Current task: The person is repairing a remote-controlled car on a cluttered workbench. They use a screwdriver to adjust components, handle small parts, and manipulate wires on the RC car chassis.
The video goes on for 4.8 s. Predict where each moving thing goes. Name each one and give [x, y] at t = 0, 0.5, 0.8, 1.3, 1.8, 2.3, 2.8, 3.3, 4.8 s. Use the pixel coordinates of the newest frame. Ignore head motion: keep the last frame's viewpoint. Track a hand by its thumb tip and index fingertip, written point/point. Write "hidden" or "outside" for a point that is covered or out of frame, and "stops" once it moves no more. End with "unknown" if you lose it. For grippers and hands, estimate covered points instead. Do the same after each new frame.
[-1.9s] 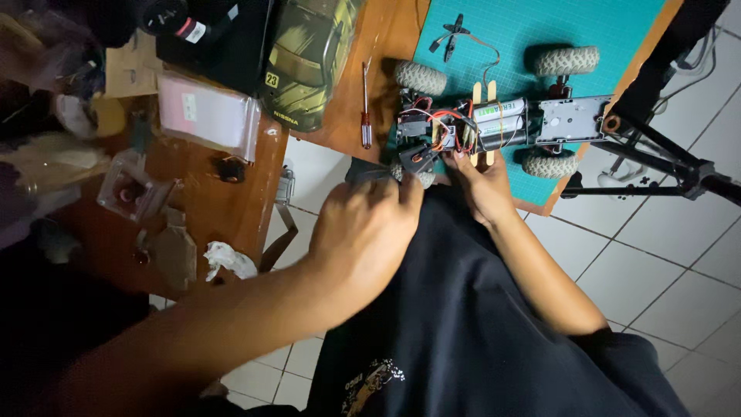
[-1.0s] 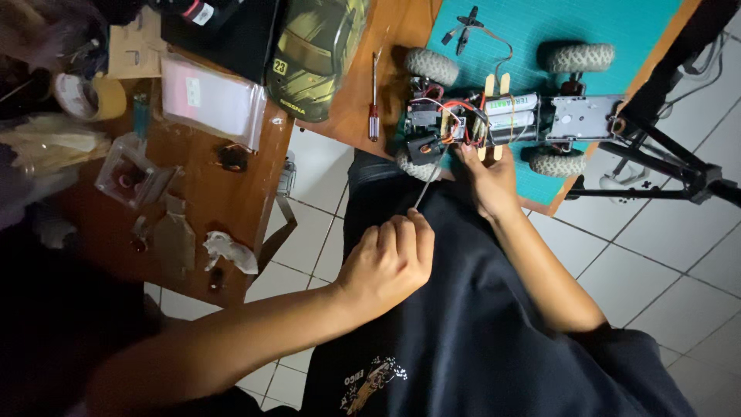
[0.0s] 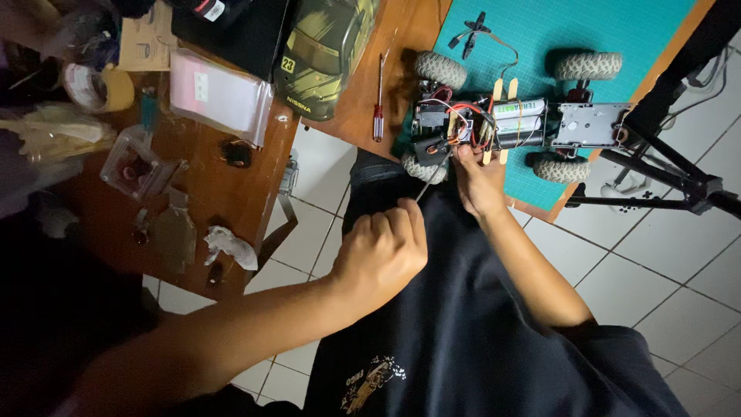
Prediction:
blue-handled screwdriver: [421, 193] [415, 201] [415, 179] [423, 183] [402, 186] [407, 184] [407, 191] [411, 189] [419, 169]
left hand: [396, 221]/[397, 201] [395, 232]/[398, 204] [396, 205]/[394, 199] [400, 209]/[398, 191] [397, 201]/[384, 208] [387, 214]/[386, 196] [400, 214]/[397, 196] [386, 229]/[394, 194] [396, 205]/[397, 198]
right hand: [463, 147]/[470, 132] [462, 147]/[469, 132] [460, 146]/[467, 129] [462, 141]/[467, 128] [464, 144]/[472, 128] [462, 144]/[470, 129] [464, 142]/[474, 126] [466, 141]/[478, 126] [466, 142]/[479, 120]

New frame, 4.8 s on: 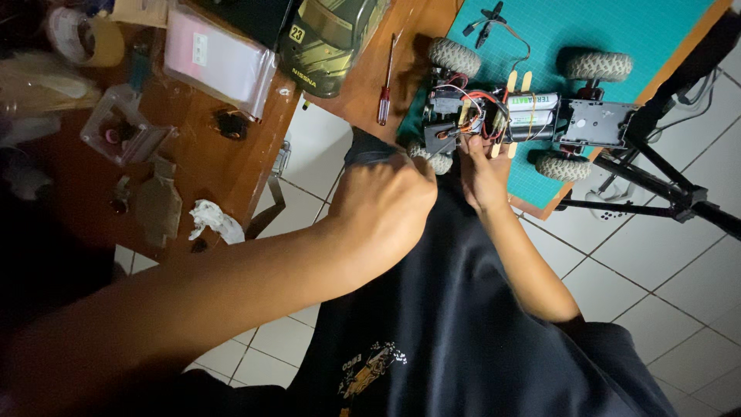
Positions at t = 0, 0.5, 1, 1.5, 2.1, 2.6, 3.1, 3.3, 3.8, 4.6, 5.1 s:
blue-handled screwdriver: [433, 159] [418, 153] [414, 164] [409, 162] [425, 180] [410, 191] [404, 205] [394, 162] [435, 133] [470, 96] [399, 179]
left hand: [406, 194]/[407, 187] [402, 182]/[402, 171] [405, 179]/[401, 179] [400, 172]/[398, 173] [409, 210]/[403, 203] [406, 205]/[395, 202] [404, 224]/[385, 216] [400, 199]/[370, 192] [429, 153]/[433, 130] [415, 151]/[404, 127] [378, 200]/[368, 194]
right hand: [475, 138]/[488, 118] [477, 136]/[492, 119] [481, 136]/[493, 117] [481, 137]/[494, 119] [479, 141]/[493, 125] [476, 146]/[487, 128] [469, 163]/[477, 143] [473, 167]/[481, 143] [473, 148]/[473, 135] [476, 154]/[477, 145] [483, 151]/[492, 142]

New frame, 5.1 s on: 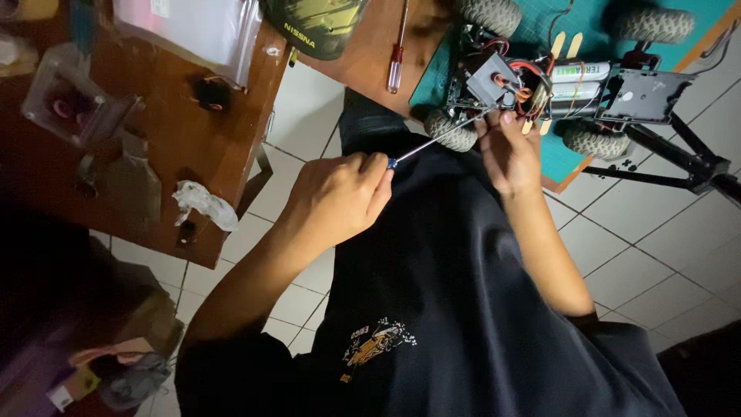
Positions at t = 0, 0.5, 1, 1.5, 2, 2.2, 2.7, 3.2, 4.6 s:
blue-handled screwdriver: [412, 152] [416, 147] [421, 123] [405, 121] [394, 108] [401, 100] [403, 98] [407, 113] [422, 127]
left hand: [388, 176]/[376, 170] [394, 167]/[385, 155] [402, 136]/[395, 129] [383, 130]/[374, 129] [385, 117]/[367, 105] [389, 106]/[375, 102] [391, 103]/[377, 103] [393, 118]/[374, 116] [410, 142]/[382, 147]
right hand: [506, 116]/[515, 105] [503, 114]/[509, 104] [506, 111]/[510, 90] [505, 110]/[510, 90] [507, 111]/[512, 88] [509, 109]/[513, 91] [509, 112]/[515, 93] [508, 110]/[514, 99] [503, 111]/[509, 91]

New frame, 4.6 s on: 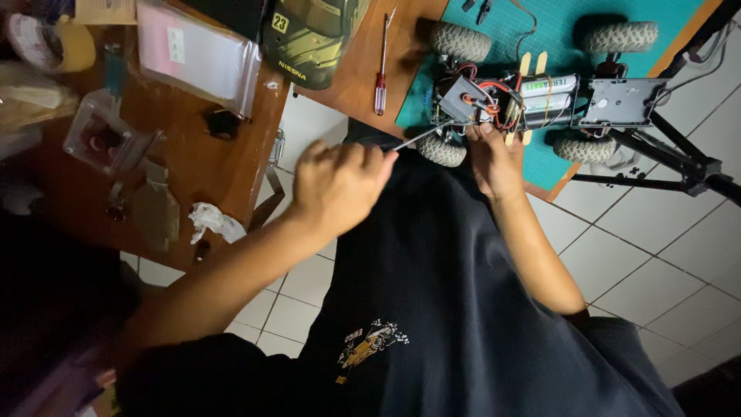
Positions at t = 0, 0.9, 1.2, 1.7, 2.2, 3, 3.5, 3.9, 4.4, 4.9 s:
blue-handled screwdriver: [404, 144] [398, 135] [398, 130] [405, 131] [410, 143] [403, 141] [431, 167] [477, 145] [418, 146] [437, 151]
left hand: [394, 157]/[369, 164] [393, 145]/[370, 149] [389, 138]/[376, 137] [391, 139]/[373, 143] [401, 152]/[368, 169] [392, 152]/[375, 157] [436, 193]/[408, 189] [459, 185]/[454, 190] [414, 162]/[382, 165] [435, 169]/[407, 176]

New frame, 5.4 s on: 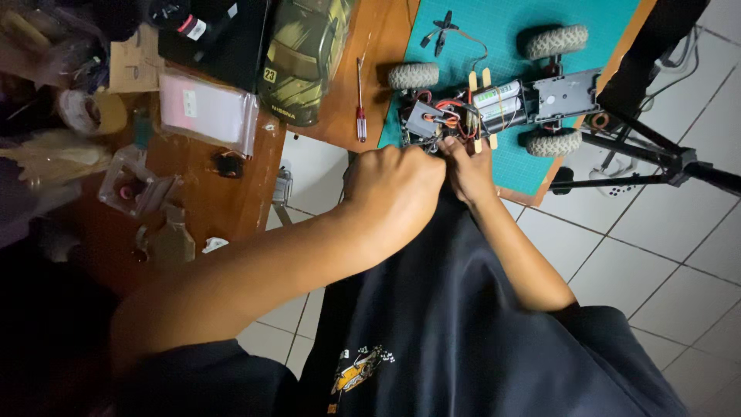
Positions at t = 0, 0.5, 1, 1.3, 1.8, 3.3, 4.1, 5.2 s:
blue-handled screwdriver: [430, 146] [409, 163] [383, 171] [382, 178] [382, 173] [389, 173] [417, 168] [371, 183]
left hand: [425, 176]/[424, 180] [406, 178]/[390, 189] [372, 183]/[354, 188] [372, 191]/[354, 197] [375, 185]/[356, 190] [386, 186]/[363, 195] [420, 183]/[404, 192] [359, 205]/[343, 211]
right hand: [450, 140]/[455, 126] [448, 143]/[451, 128] [450, 144]/[453, 131] [449, 145]/[454, 130] [449, 146]/[454, 130] [449, 144]/[455, 127] [448, 142]/[454, 126] [452, 155]/[457, 140]

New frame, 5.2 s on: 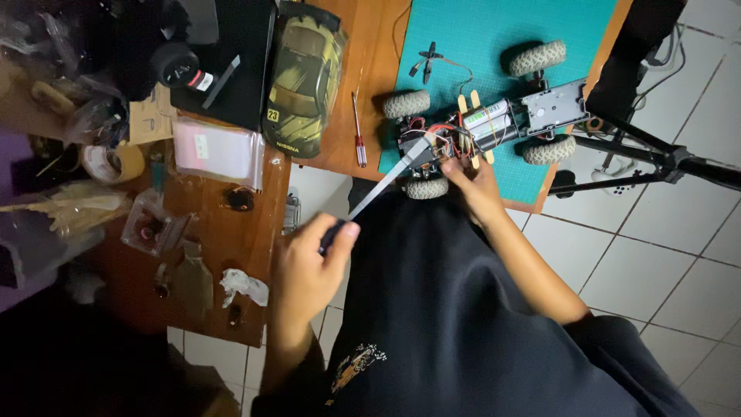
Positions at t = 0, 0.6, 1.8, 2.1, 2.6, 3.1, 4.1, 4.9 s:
blue-handled screwdriver: [365, 203] [377, 127] [378, 113] [381, 96] stops
RC car chassis with wheels and wiring: [487, 125] [487, 122] [491, 119] [496, 120] [501, 120] [505, 124] [499, 122] [491, 125]
left hand: [354, 224]/[342, 231] [368, 166]/[363, 160] [383, 147]/[369, 143] [415, 143]/[409, 133] [445, 137]/[442, 134] [457, 138]/[457, 130] [440, 161]/[438, 138] [442, 164]/[429, 143]
right hand: [446, 168]/[450, 153] [467, 183]/[472, 151] [445, 160]/[445, 129] [448, 162]/[449, 131] [450, 163]/[453, 133] [450, 163]/[454, 135] [450, 156]/[456, 137] [454, 144]/[456, 141]

